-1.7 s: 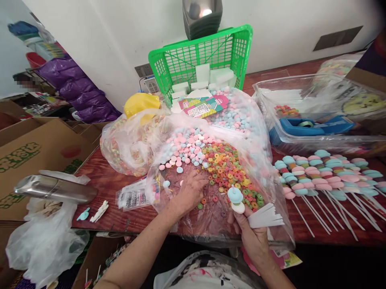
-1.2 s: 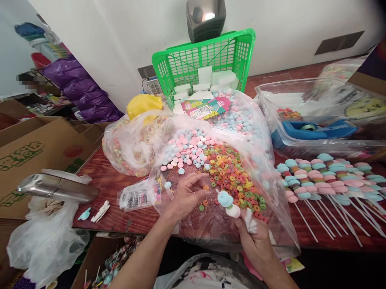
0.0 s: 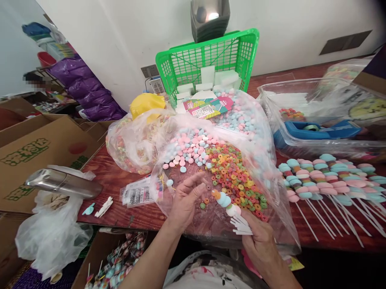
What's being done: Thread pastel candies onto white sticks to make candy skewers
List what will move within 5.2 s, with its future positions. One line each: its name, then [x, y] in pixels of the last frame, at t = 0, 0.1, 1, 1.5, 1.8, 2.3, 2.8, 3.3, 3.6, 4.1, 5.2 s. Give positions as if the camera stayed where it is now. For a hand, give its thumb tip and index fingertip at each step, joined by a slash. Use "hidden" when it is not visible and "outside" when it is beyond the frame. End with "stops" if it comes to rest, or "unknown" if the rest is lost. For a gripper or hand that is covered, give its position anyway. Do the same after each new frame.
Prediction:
pink and blue candy skewer: [227, 202] [227, 203] [230, 211] [236, 213] [230, 216] [227, 216] [224, 209] [232, 206] [232, 209] [229, 212] [228, 200]
bunch of white sticks: [241, 226] [242, 227] [244, 231] [262, 244] [251, 250] [246, 248] [241, 238] [247, 235] [248, 239] [245, 243] [240, 226]
orange candy ring: [217, 195] [218, 197] [224, 205] [229, 207] [221, 213] [219, 211] [216, 204] [222, 201] [222, 205] [219, 209] hidden
pair of pink candies: hidden hidden [189, 188] [187, 183] [187, 181] [189, 182] [192, 185] [209, 193] [212, 200] [210, 204] [220, 189]
left hand: [207, 186]/[205, 174] [215, 193]/[217, 186] [226, 207]/[234, 202] [191, 187]/[192, 190] [189, 185]/[191, 186] [188, 184]/[192, 181] [196, 185]/[195, 182] [206, 191]/[206, 187] [211, 197]/[211, 194] [212, 200]/[211, 197] [220, 194]/[223, 184]
right hand: [247, 225]/[230, 209] [245, 223]/[229, 209] [243, 226]/[229, 213] [240, 223]/[235, 221] [237, 227]/[233, 219] [235, 226]/[230, 216] [238, 224]/[228, 210] [249, 223]/[237, 210] [252, 225]/[239, 212] [246, 228]/[234, 215] [245, 226]/[229, 208]

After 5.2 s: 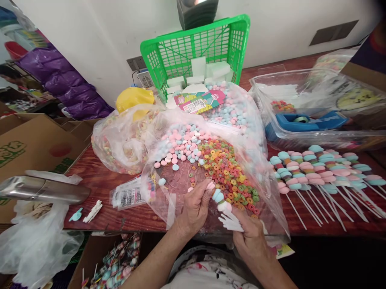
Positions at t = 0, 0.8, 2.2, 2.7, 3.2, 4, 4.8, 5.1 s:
pink and blue candy skewer: [219, 197] [207, 195] hidden hidden hidden hidden [362, 166] [362, 166]
bunch of white sticks: [232, 222] [228, 224] outside [339, 201] [260, 215] [205, 210] [225, 201] [230, 203]
left hand: [211, 192]/[214, 181] [205, 169]/[207, 169] [226, 176]/[227, 171] [215, 204]/[216, 202] [171, 170]/[173, 174] [176, 166]/[181, 165] [199, 184]/[196, 175] [195, 182]/[188, 172]
right hand: [237, 221]/[220, 205] [235, 225]/[217, 215] outside unknown

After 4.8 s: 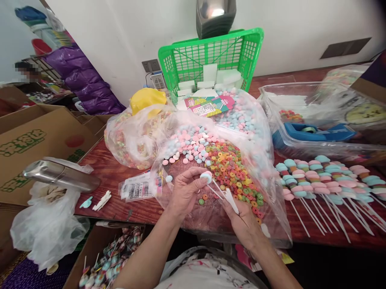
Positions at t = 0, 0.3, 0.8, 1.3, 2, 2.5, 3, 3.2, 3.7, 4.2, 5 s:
bunch of white sticks: [231, 201] [236, 204] [237, 205] [235, 208] [242, 208] [278, 223] [279, 224] [279, 225] [275, 224] [263, 211] [233, 206]
mostly pink candy skewer: [215, 193] [213, 190] [215, 189] [216, 190] [220, 191] [245, 198] [246, 198] [247, 198] [244, 200] [239, 195] [225, 195]
blue and pink candy pair: [206, 177] [201, 174] [203, 174] [208, 177] [214, 181] [245, 198] [246, 198] [247, 198] [244, 200] [239, 195] [226, 196]
left hand: [209, 181]/[206, 172] [205, 179]/[199, 169] [205, 181]/[199, 170] [207, 183]/[213, 177] [216, 189]/[218, 177] [225, 193]/[230, 180] [214, 179]/[216, 176] [215, 178]/[215, 179] [218, 183]/[215, 184] [215, 180]/[214, 174] [217, 183]/[218, 180]
right hand: [222, 201]/[214, 201] [227, 209]/[217, 205] [231, 209]/[219, 202] [231, 210]/[217, 201] [229, 210]/[220, 204] [245, 203]/[239, 203] unknown

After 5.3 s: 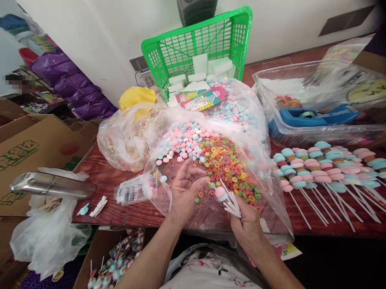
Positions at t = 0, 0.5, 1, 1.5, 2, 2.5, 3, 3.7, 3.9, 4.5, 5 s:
bunch of white sticks: [233, 206] [247, 210] [246, 215] [245, 221] [239, 223] [235, 215] [229, 214] [230, 209] [227, 213] [226, 215] [229, 214]
mostly pink candy skewer: [221, 193] [226, 199] [222, 200] [218, 202] [216, 203] [219, 197] [217, 197] [218, 196] [217, 197] [218, 197] [215, 195]
blue and pink candy pair: [221, 194] [227, 199] [224, 201] [219, 203] [217, 205] [221, 199] stops
pair of pink candies: hidden hidden hidden hidden [180, 159] [188, 179] [194, 182] [195, 185] [197, 187] [205, 186] [205, 188]
left hand: [207, 181]/[199, 163] [225, 197]/[226, 192] [193, 189]/[195, 190] [179, 159]/[181, 163] [182, 162]/[184, 160] [186, 179]/[186, 171] [192, 180]/[194, 174] [192, 184]/[193, 177] [196, 187]/[196, 180] [204, 185]/[206, 181] [203, 181]/[207, 182]

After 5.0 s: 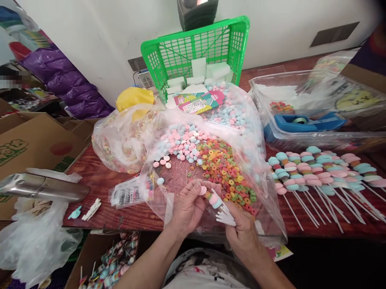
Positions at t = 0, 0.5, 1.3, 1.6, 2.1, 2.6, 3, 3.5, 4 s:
bunch of white sticks: [226, 216] [246, 222] [237, 202] [225, 205] [236, 212] [224, 226] [252, 210] [234, 221] [229, 227]
mostly pink candy skewer: [212, 197] [223, 197] [220, 191] [213, 193] [218, 197] [213, 206] [226, 190] [211, 199] [209, 202]
blue and pink candy pair: [215, 201] [228, 201] [224, 195] [223, 197] [222, 200] [225, 197] [228, 195] [216, 203] [214, 205]
pair of pink candies: [203, 190] [218, 192] [215, 185] [208, 190] [213, 193] [214, 202] [224, 185] [207, 196] [205, 199]
left hand: [201, 183]/[205, 185] [207, 184]/[212, 179] [202, 178]/[199, 170] [199, 184]/[196, 176] [209, 187]/[214, 184] [212, 192]/[221, 195] [181, 166]/[182, 171] [162, 161]/[165, 158] [167, 169]/[170, 166]
right hand: [230, 217]/[215, 211] [235, 211]/[226, 205] [232, 203]/[225, 203] [231, 210]/[220, 206] [227, 208]/[216, 199] [222, 218]/[209, 214] [226, 207]/[222, 207] [221, 214]/[214, 204] [219, 214]/[211, 207]

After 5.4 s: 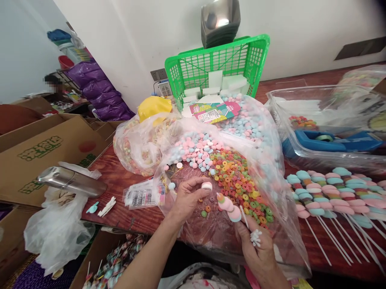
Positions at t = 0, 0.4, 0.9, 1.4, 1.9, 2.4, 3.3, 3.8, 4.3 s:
bunch of white sticks: [256, 238] [242, 229] [237, 222] [241, 224] [241, 227] [246, 224] [241, 227] [246, 238] [246, 235]
mostly pink candy skewer: [229, 208] [223, 206] [222, 204] [222, 204] [222, 205] [224, 205] [222, 208] [218, 206] [217, 205]
blue and pink candy pair: [235, 214] [230, 213] [229, 213] [228, 213] [228, 214] [229, 215] [225, 218] [222, 214] [220, 213]
pair of pale pink candies: [207, 186] [208, 186] [209, 187] [210, 189] [212, 190] [218, 192] [218, 196] [214, 193] [213, 192]
left hand: [210, 191]/[208, 182] [212, 192]/[211, 182] [211, 192]/[210, 183] [212, 195]/[212, 189] [210, 191]/[213, 186] [217, 194]/[218, 187] [218, 183]/[219, 192] [215, 177]/[216, 190] [215, 177]/[217, 189]
right hand: [239, 226]/[232, 216] [240, 229]/[229, 218] [241, 227]/[229, 220] [234, 225]/[233, 238] [236, 227]/[236, 242] [231, 226]/[227, 234] [232, 226]/[230, 244] [229, 233]/[223, 241] [230, 231]/[227, 243]

